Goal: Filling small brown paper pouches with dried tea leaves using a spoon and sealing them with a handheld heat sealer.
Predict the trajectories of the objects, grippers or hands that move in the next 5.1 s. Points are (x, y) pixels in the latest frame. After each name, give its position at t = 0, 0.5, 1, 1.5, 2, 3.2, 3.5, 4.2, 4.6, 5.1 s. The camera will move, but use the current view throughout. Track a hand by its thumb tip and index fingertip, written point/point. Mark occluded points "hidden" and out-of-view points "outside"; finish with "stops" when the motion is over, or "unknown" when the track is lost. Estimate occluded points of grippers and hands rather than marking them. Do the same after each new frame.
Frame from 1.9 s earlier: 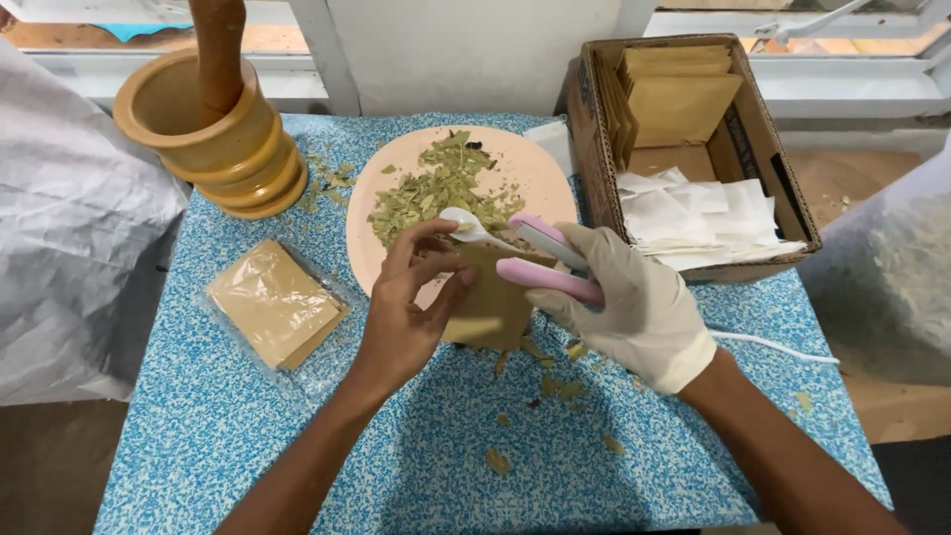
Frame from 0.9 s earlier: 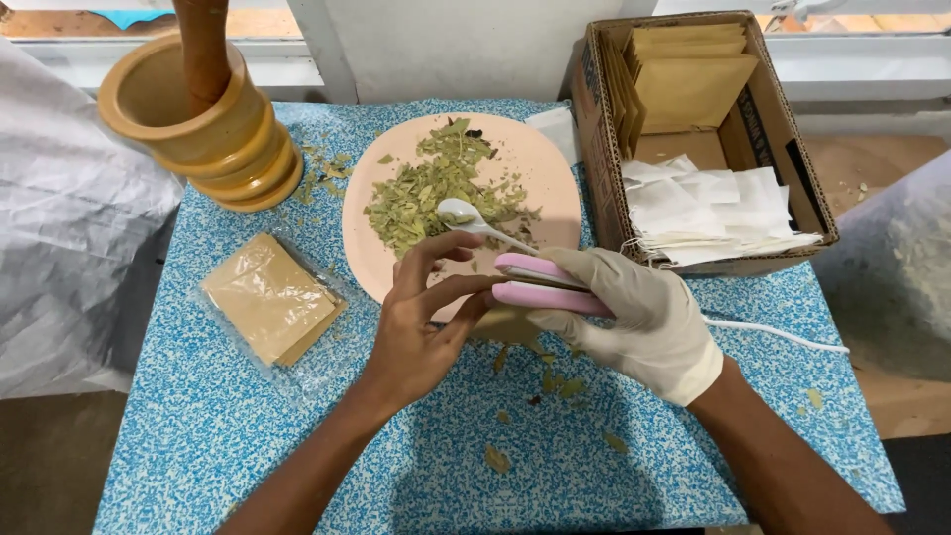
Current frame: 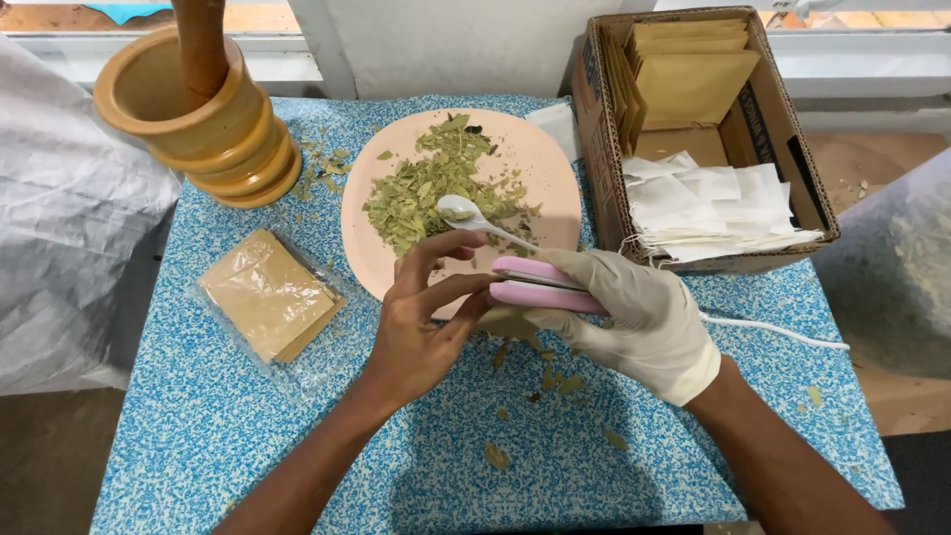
right hand: (539, 314)/(535, 258) (539, 315)/(536, 259) (541, 314)/(534, 259) (544, 314)/(539, 271) (543, 324)/(554, 269) (549, 323)/(549, 268) stops

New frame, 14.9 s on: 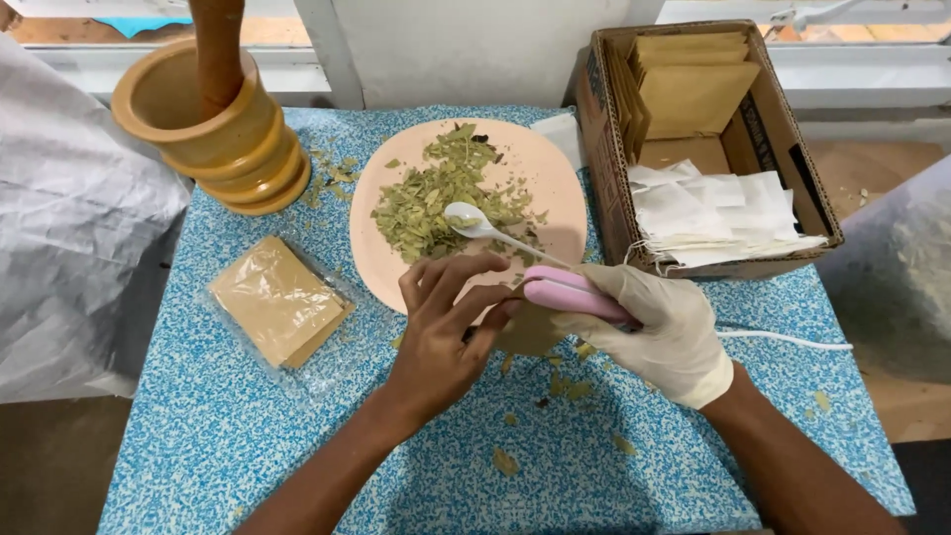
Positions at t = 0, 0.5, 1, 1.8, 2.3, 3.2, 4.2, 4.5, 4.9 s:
pink handheld heat sealer: (599, 300) (599, 299) (602, 301) (600, 300) (753, 309) (777, 347) (801, 375) stops
brown paper pouch: (529, 325) (528, 325) (531, 324) (530, 323) (534, 304) (537, 307) (754, 73) (735, 84) (720, 98)
left hand: (511, 312)/(517, 293) (509, 309)/(516, 293) (513, 311)/(515, 290) (512, 310)/(515, 291) (502, 299)/(499, 282) (505, 303)/(501, 287) (713, 56)/(699, 76) (709, 53)/(698, 66) (702, 63)/(685, 69)
right hand: (558, 331)/(573, 271) (557, 327)/(575, 270) (558, 333)/(578, 271) (557, 333)/(578, 272) (702, 339)/(744, 238) (748, 357)/(839, 292) (787, 68)/(784, 27) (802, 52)/(771, 46) (773, 77)/(755, 65)

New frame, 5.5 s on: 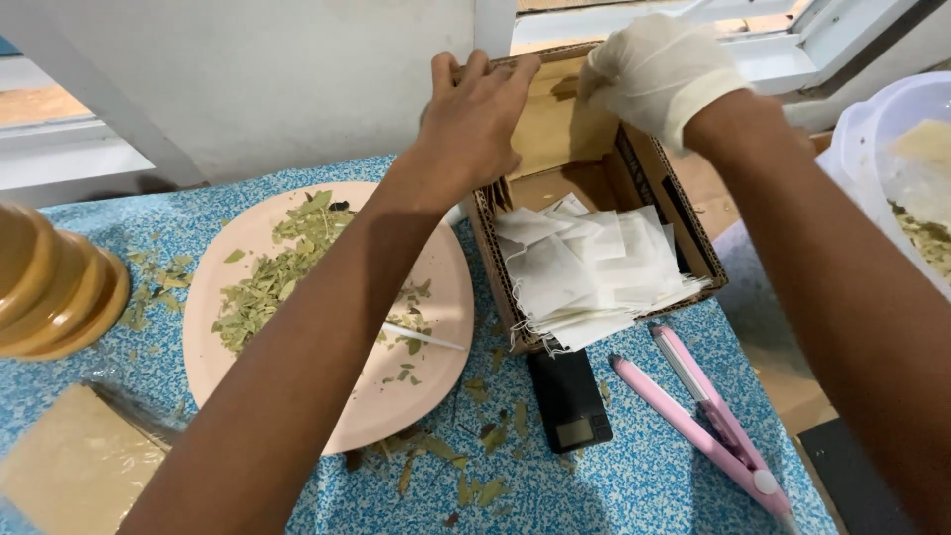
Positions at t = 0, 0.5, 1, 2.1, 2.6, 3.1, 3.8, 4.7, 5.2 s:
white empty tea bag: hidden hidden hidden hidden hidden hidden (566, 172) (400, 403) (403, 416)
left hand: (513, 154)/(533, 71) (518, 103)/(530, 113) (527, 103)/(536, 112) (557, 176)/(550, 185) (560, 209)/(555, 211) (569, 217)/(551, 217) (519, 151)/(555, 159) (375, 384)/(377, 372) (374, 398)/(375, 395)
right hand: (600, 90)/(588, 96) (602, 102)/(584, 111) (599, 105)/(595, 101) (616, 191)/(610, 172) (572, 215)/(580, 210) (566, 212)/(565, 206) (554, 207)/(552, 180) (378, 371)/(396, 357) (388, 382)/(399, 366)

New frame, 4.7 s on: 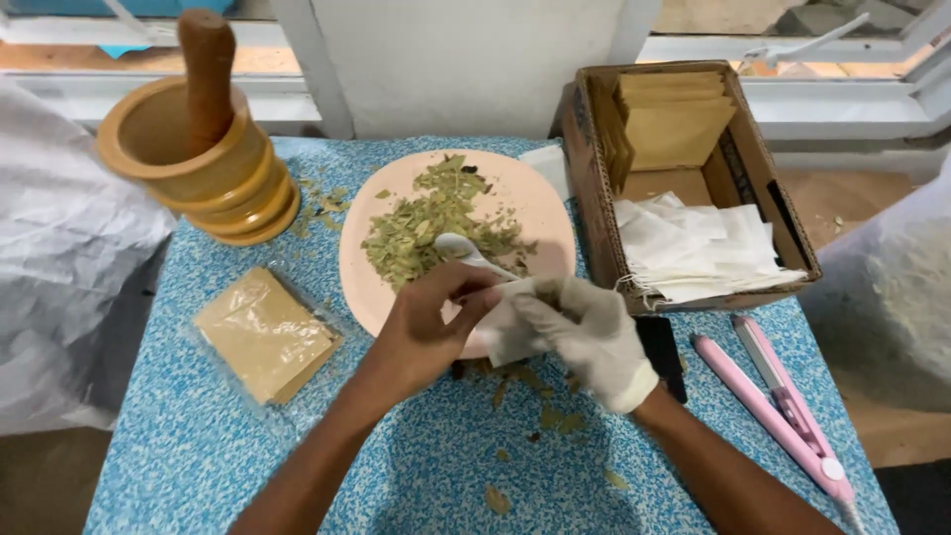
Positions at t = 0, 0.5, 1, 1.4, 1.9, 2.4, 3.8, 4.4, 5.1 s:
left hand: (504, 297)/(503, 290) (499, 310)/(498, 308) (495, 306)/(495, 309) (497, 312)/(496, 316) (500, 309)/(502, 311) (498, 304)/(502, 308) (486, 289)/(490, 268) (512, 308)/(511, 301) (521, 323)/(516, 318)
right hand: (497, 295)/(507, 292) (504, 305)/(510, 298) (495, 308)/(499, 298) (505, 316)/(503, 301) (507, 301)/(504, 287) (507, 304)/(506, 290) (519, 288)/(515, 275) (519, 288)/(516, 273) (509, 305)/(511, 285)

